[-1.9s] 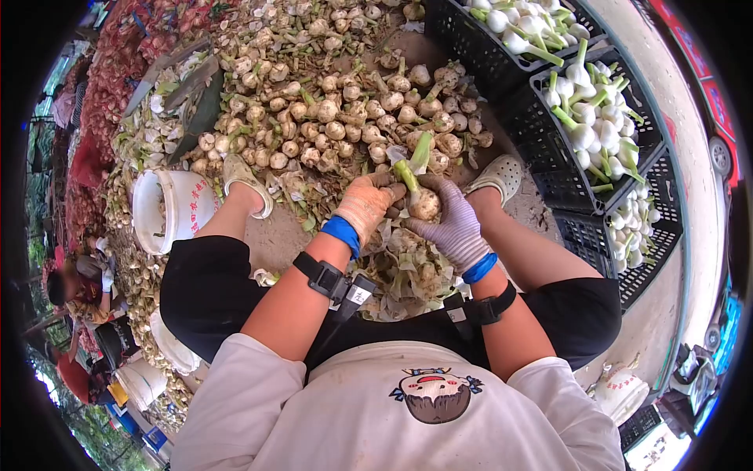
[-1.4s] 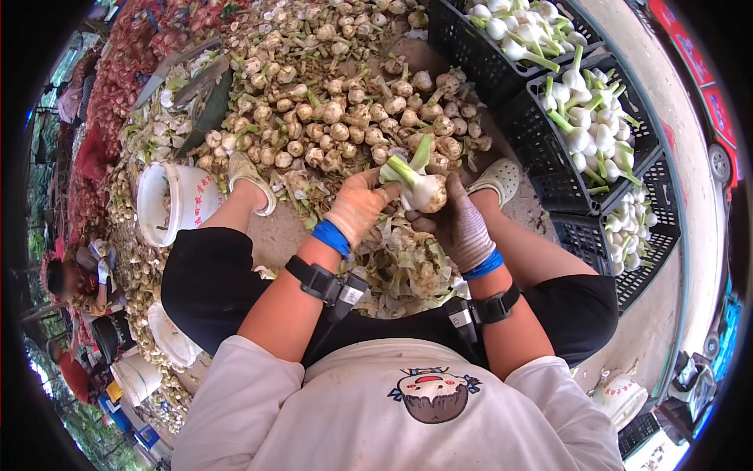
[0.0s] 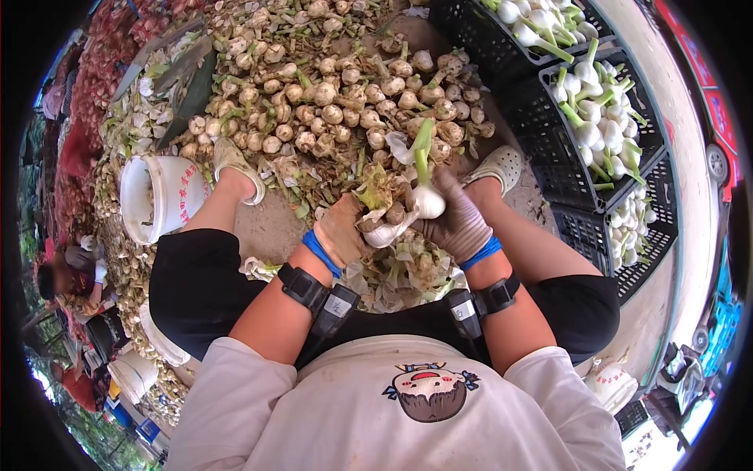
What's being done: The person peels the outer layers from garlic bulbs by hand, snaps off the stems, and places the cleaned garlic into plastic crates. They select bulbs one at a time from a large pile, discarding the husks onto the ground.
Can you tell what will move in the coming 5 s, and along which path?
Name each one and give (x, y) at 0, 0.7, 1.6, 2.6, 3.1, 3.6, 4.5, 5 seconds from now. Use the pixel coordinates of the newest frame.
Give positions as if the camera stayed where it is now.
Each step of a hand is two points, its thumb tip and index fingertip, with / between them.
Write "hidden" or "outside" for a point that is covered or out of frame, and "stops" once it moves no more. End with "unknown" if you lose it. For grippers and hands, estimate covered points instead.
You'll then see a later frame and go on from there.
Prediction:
small garlic bulb: hidden hidden (407, 195) (415, 187) (430, 205) (435, 201) (433, 199) hidden
left hand: (390, 203)/(403, 191) (307, 155)/(305, 130) (400, 186)/(389, 175) (387, 193)/(387, 166) (401, 213)/(400, 193) (397, 205)/(408, 188) (417, 239)/(413, 222) (359, 175)/(354, 170)
right hand: (445, 167)/(415, 172) (527, 59)/(489, 58) (404, 218)/(412, 169) (442, 177)/(415, 182) (452, 175)/(436, 172) (441, 177)/(424, 185) (446, 168)/(423, 183) (494, 158)/(482, 156)

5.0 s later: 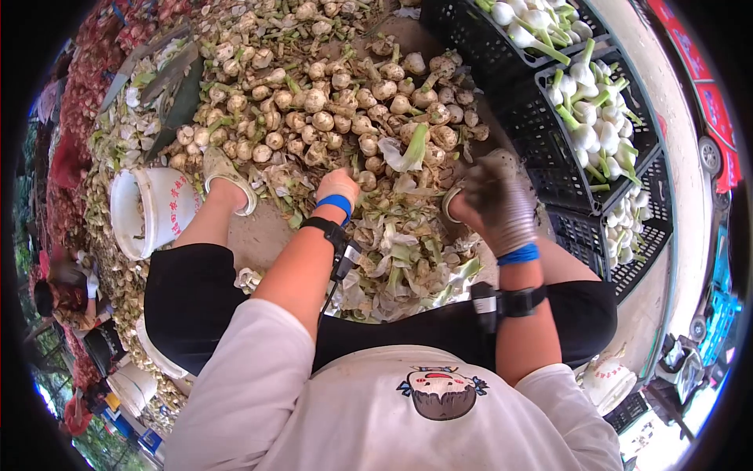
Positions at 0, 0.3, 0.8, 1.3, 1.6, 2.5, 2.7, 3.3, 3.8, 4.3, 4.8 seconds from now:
garlic bulb with thin green stem: hidden (365, 178) (409, 214) (425, 237) (410, 220) (483, 186) (460, 205) (463, 208) hidden hidden hidden
small garlic bulb with green stem: hidden hidden hidden hidden hidden hidden hidden hidden hidden (410, 197) (417, 211)
left hand: (352, 184)/(347, 178) (373, 184)/(366, 181) (392, 206)/(389, 203) (393, 262)/(403, 234) (370, 198)/(378, 180) (381, 229)/(369, 212) (444, 192)/(437, 192) (450, 197)/(453, 196) (380, 195)/(381, 180) (401, 178)/(395, 181) (406, 216)/(403, 195)
right hand: (492, 167)/(479, 165) (393, 225)/(397, 184) (396, 237)/(410, 199) (440, 197)/(416, 194) (410, 198)/(395, 215) (509, 163)/(481, 164) (468, 180)/(460, 173) (474, 186)/(470, 174) (548, 168)/(517, 162) (403, 212)/(411, 180) (409, 230)/(414, 190)

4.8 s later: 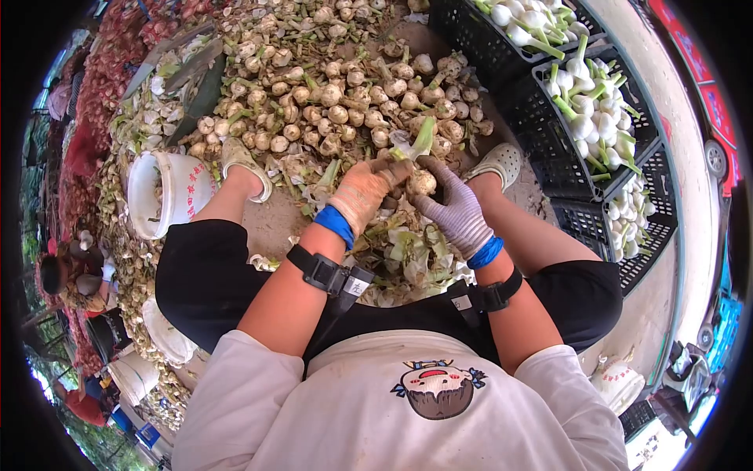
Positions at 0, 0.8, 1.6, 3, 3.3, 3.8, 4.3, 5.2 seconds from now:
small garlic bulb with green stem: (422, 183) (437, 193) (433, 189) hidden hidden hidden hidden hidden
large garlic bulb with green stem: hidden hidden hidden (440, 153) (437, 172) (444, 169) (435, 173) (455, 195)
left hand: (412, 185)/(410, 169) (422, 194)/(424, 182) (373, 174)/(372, 158) (426, 149)/(437, 131) (423, 141)/(419, 133) (410, 167)/(410, 158) (419, 175)/(414, 161) (384, 163)/(393, 149)
right hand: (415, 197)/(420, 164) (458, 155)/(440, 159) (437, 198)/(424, 167) (458, 164)/(474, 144) (426, 186)/(448, 149) (456, 172)/(441, 152) (422, 196)/(445, 148) (471, 154)/(434, 171)

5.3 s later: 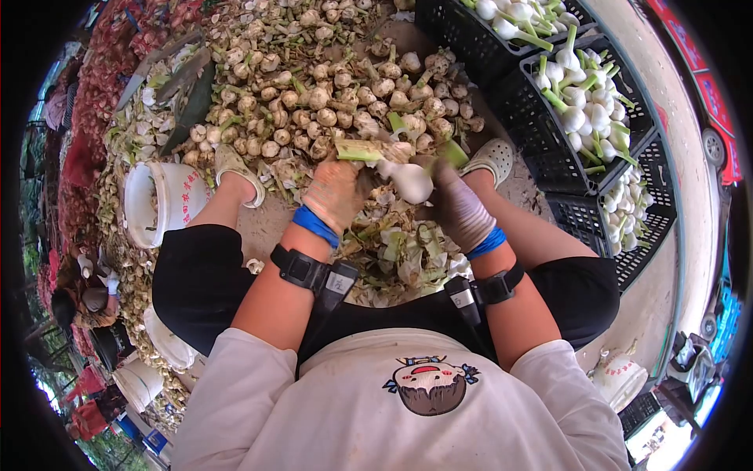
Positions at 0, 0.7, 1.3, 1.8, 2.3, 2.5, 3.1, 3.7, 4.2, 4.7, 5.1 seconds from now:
large garlic bulb with green stem: (413, 184) (432, 188) hidden hidden hidden hidden hidden hidden hidden hidden hidden
large garlic bulb with thick green stem: hidden hidden (415, 153) (409, 150) (421, 183) (433, 184) (436, 209) (455, 184) (586, 66) hidden hidden
left hand: (374, 166)/(382, 152) (418, 199)/(408, 172) (403, 155)/(408, 132) (384, 135)/(386, 125) (399, 164)/(391, 160) (397, 171)/(397, 157) (374, 173)/(378, 150) (360, 172)/(387, 169) (360, 205)/(367, 186) (409, 144)/(401, 133) (400, 179)/(397, 170)
right hand: (447, 152)/(413, 170) (451, 151)/(427, 162) (500, 72)/(476, 76) (405, 168)/(416, 126) (414, 197)/(433, 153) (423, 203)/(431, 161) (453, 155)/(419, 175) (466, 159)/(435, 153) (560, 116)/(538, 98) (426, 177)/(432, 139) (416, 190)/(425, 147)

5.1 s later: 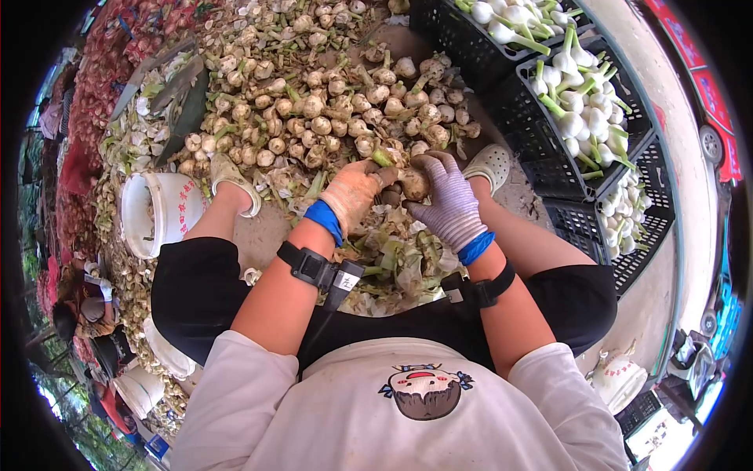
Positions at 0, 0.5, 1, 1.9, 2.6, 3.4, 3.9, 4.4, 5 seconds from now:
garlic bulb with short green stem: (413, 184) (429, 191) (428, 193) hidden hidden hidden hidden hidden hidden
large garlic bulb with long stem: hidden hidden hidden (393, 160) (420, 185) (421, 169) (415, 181) (411, 209) (419, 216)
left hand: (395, 192)/(392, 182) (395, 213)/(407, 197) (376, 194)/(382, 180) (383, 141)/(382, 128) (400, 180)/(397, 176) (397, 174)/(398, 171) (383, 177)/(384, 170) (396, 207)/(398, 191) (366, 226)/(380, 213)
right hand: (411, 203)/(419, 159) (440, 164)/(427, 166) (438, 163)/(420, 172) (410, 179)/(422, 138) (401, 208)/(419, 160) (413, 182)/(432, 159) (413, 198)/(412, 168) (421, 175)/(417, 162) (408, 208)/(402, 181)

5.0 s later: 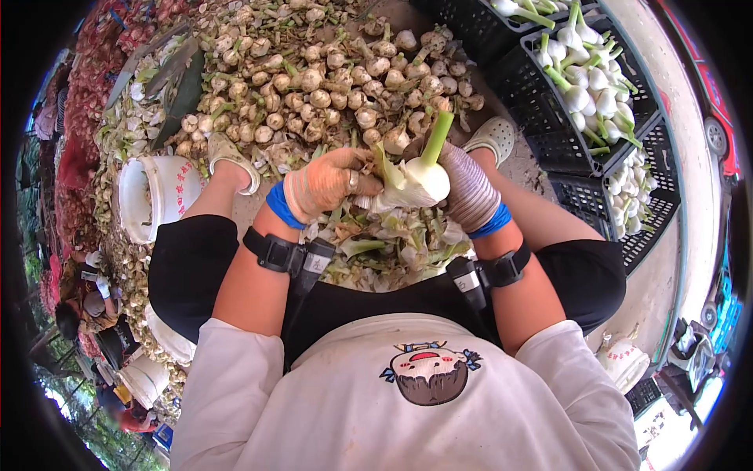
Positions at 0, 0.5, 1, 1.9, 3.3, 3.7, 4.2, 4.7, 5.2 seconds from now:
large garlic bulb with long stem: (424, 183) (420, 164) (537, 83) hidden hidden hidden hidden hidden hidden
round garlic bulb with green stem: hidden hidden (397, 144) (408, 169) (434, 165) (585, 33) (595, 40) stops
garlic bulb with dry stem: hidden hidden hidden hidden hidden hidden (410, 137) (413, 153) (422, 138)
left hand: (368, 193)/(382, 180) (383, 160)/(388, 134) (386, 166)/(386, 140) (386, 162)/(385, 148) (365, 147)/(383, 142) (407, 129)/(417, 106) (406, 123)/(396, 111) (397, 138)/(385, 135) (382, 155)/(386, 145)
right hand: (412, 174)/(405, 147) (439, 128)/(419, 136) (497, 113)/(500, 101) (398, 190)/(406, 133) (443, 133)/(427, 137) (547, 82)/(511, 75) (402, 147)/(415, 116) (403, 169)/(407, 132) (439, 128)/(416, 136)

